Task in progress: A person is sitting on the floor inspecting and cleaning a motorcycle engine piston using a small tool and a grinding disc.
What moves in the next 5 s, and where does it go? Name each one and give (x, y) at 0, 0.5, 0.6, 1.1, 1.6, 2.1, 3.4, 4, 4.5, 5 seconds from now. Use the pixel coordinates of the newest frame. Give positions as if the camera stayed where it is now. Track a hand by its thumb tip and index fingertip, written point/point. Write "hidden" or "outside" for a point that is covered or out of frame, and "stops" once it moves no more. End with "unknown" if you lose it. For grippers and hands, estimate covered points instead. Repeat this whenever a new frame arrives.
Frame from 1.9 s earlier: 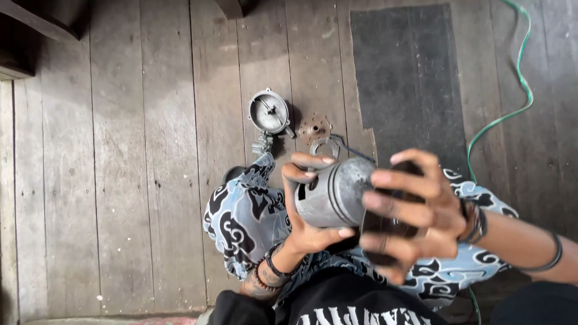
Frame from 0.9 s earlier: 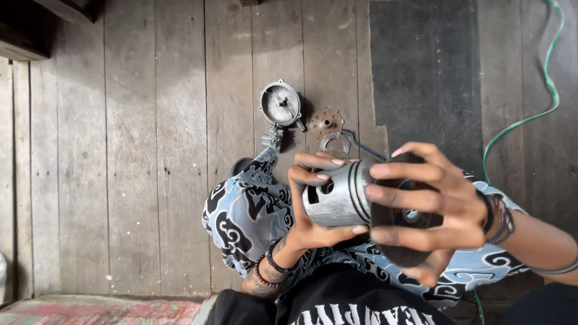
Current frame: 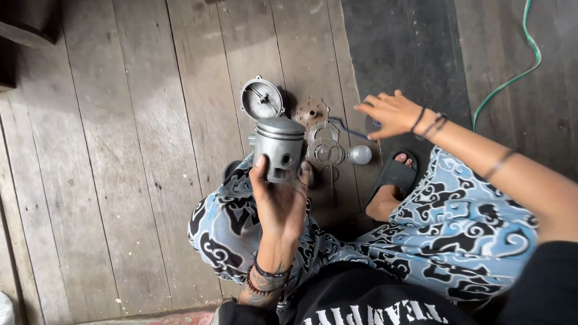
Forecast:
silver engine piston: (278, 150) (255, 143) (255, 144) (302, 150) (337, 168) (338, 181) (327, 187) (312, 169) (364, 168) (332, 157)
dark grinding disc with blue label: (376, 124) (326, 156) (328, 167) stops
blue-handled wire brush: (350, 132) (350, 132) (350, 132) (345, 81) (413, 166) (420, 181) (410, 180) (412, 179) (434, 145) (435, 160)
left hand: (255, 152)/(277, 144) (235, 146)/(254, 139) (235, 147)/(254, 140) (293, 165)/(284, 130) (330, 181)/(322, 125) (336, 201)/(314, 131) (335, 223)/(308, 148) (272, 179)/(290, 139) (353, 215)/(306, 138) (344, 198)/(322, 161)
right hand: (369, 137)/(358, 109) (314, 154)/(319, 135) (324, 136)/(330, 124) (349, 88)/(347, 83) (390, 170)/(397, 164) (388, 193)/(390, 188) (368, 202)/(366, 195) (379, 211)/(378, 172) (391, 189)/(367, 134) (440, 158)/(428, 113)

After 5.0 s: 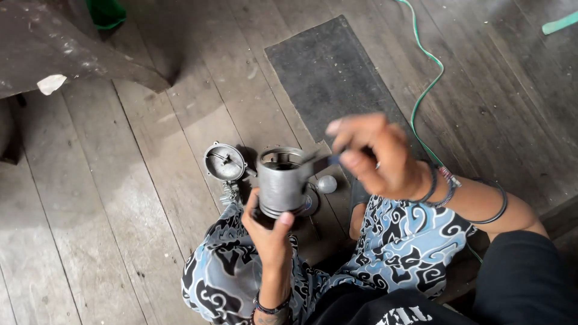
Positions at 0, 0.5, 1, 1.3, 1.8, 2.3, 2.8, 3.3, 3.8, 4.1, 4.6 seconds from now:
silver engine piston: (282, 182) (283, 187) (296, 184) (297, 184) (301, 180) (303, 177) (307, 175) (345, 198) (352, 232) (314, 238) (265, 205)
blue-handled wire brush: (339, 158) (338, 176) (344, 178) (350, 171) (346, 175) (352, 166) (360, 163) (371, 148) (348, 170) (332, 189) (325, 199)
left hand: (300, 214)/(277, 189) (295, 220)/(275, 198) (316, 214)/(276, 195) (317, 213)/(273, 195) (317, 203)/(278, 195) (312, 202)/(292, 194) (313, 204)/(298, 194) (334, 229)/(320, 199) (338, 259)/(323, 224) (313, 264)/(284, 216) (265, 246)/(258, 204)
right hand: (347, 156)/(331, 126) (340, 182)/(329, 177) (348, 188)/(339, 185) (350, 183)/(341, 174) (352, 182)/(341, 172) (354, 172)/(344, 165) (350, 170)/(340, 163) (370, 165)/(364, 164) (346, 193)/(345, 199) (333, 194)/(326, 191) (325, 200)/(324, 199)

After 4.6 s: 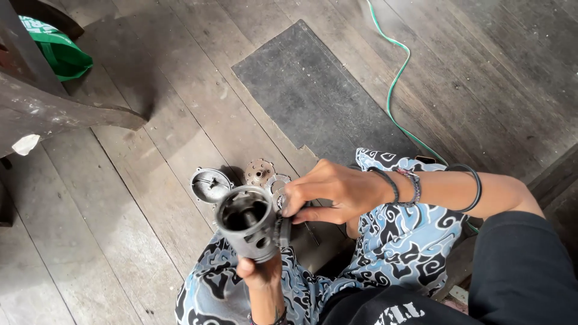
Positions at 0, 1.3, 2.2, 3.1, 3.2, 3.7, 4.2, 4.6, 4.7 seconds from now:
silver engine piston: (249, 224) (276, 210) (267, 203) (259, 215) (258, 217) (257, 207) (266, 212) (263, 228) (271, 233)
blue-handled wire brush: (291, 214) (313, 200) (314, 186) (308, 208) (308, 220) (328, 161) (313, 195) (302, 192) (309, 188)
left hand: (256, 265)/(243, 224) (282, 250)/(262, 209) (279, 240)/(254, 209) (270, 254)/(252, 217) (266, 257)/(247, 215) (267, 243)/(247, 206) (267, 250)/(256, 211) (272, 271)/(250, 219) (276, 277)/(261, 223)
right hand: (291, 215)/(290, 214) (301, 209)/(300, 208) (305, 193)/(308, 186) (303, 216)/(301, 212) (299, 228)/(301, 226) (317, 178)/(314, 164) (310, 212)/(303, 206) (298, 210)/(297, 206) (300, 205)/(298, 201)

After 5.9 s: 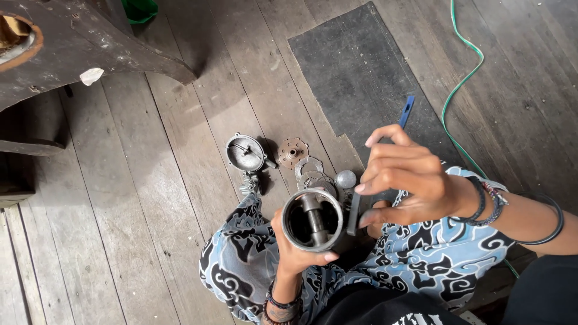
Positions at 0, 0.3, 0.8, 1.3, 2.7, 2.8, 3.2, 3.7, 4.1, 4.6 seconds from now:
silver engine piston: (312, 221) (320, 216) (321, 221) (316, 235) (316, 224) (310, 229) (310, 230) (299, 226) (305, 225) (302, 209)
blue-handled wire brush: (382, 164) (384, 165) (384, 163) (373, 172) (377, 185) (388, 147) (380, 183) (382, 150) (391, 186) (384, 166)
left hand: (336, 253)/(315, 197) (341, 250)/(320, 195) (334, 259)/(325, 204) (331, 273)/(331, 212) (326, 263)/(317, 206) (320, 262)/(306, 208) (325, 265)/(303, 210) (319, 257)/(301, 207) (330, 248)/(306, 203) (332, 236)/(306, 197)
right hand: (357, 223)/(367, 198) (366, 222)/(372, 197) (364, 229)/(371, 204) (364, 234)/(366, 204) (363, 252)/(371, 213) (360, 221)/(372, 185) (357, 246)/(372, 210) (350, 220)/(366, 192) (367, 249)/(383, 212) (340, 221)/(360, 194)

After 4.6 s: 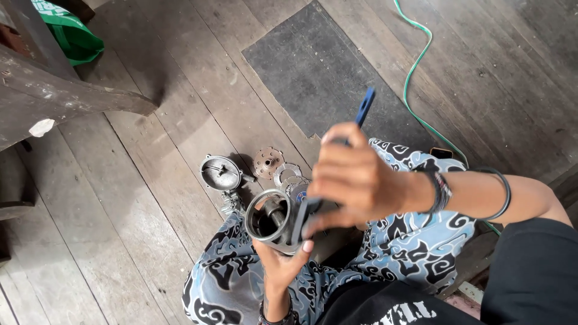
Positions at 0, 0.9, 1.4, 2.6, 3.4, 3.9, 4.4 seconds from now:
silver engine piston: (275, 221) (277, 216) (273, 218) (281, 218) (283, 222) (265, 218) (267, 204)
blue-handled wire brush: (333, 168) (334, 180) (340, 171) (352, 155) (349, 164) (337, 161) (330, 170)
left hand: (308, 241)/(277, 208) (316, 235)/(270, 201) (309, 234)/(263, 205) (308, 234)/(268, 206) (306, 243)/(269, 209) (281, 244)/(260, 195) (273, 227)/(242, 192)
right hand: (300, 230)/(317, 199) (301, 241)/(319, 210) (301, 230)/(324, 202) (311, 216)/(334, 190) (312, 229)/(334, 199) (315, 187)/(327, 173) (311, 184)/(313, 172)

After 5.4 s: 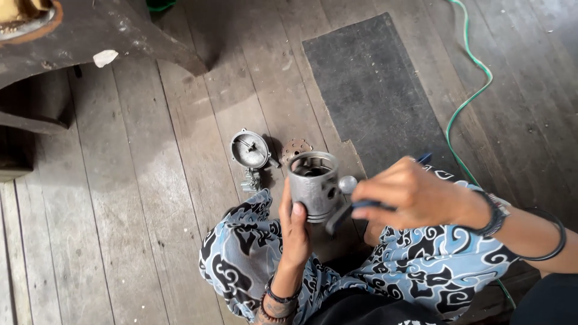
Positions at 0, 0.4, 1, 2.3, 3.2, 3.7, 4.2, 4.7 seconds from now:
silver engine piston: (313, 186) (311, 188) (313, 187) (321, 192) (311, 189) (322, 197) (319, 197) (317, 194)
blue-handled wire brush: (379, 195) (384, 184) (387, 183) (379, 197) (384, 189) (381, 181) (385, 158) (382, 162)
left hand: (299, 204)/(299, 170) (297, 208)/(289, 178) (307, 208)/(292, 171) (311, 213)/(301, 166) (306, 216)/(291, 168) (314, 217)/(307, 175) (313, 219)/(305, 172) (320, 219)/(302, 171)
right hand: (360, 208)/(365, 199) (355, 205)/(363, 201) (354, 201)/(363, 197) (360, 207)/(341, 196) (362, 202)/(370, 196) (363, 202)/(378, 191) (364, 188)/(375, 179) (359, 193)/(377, 186)

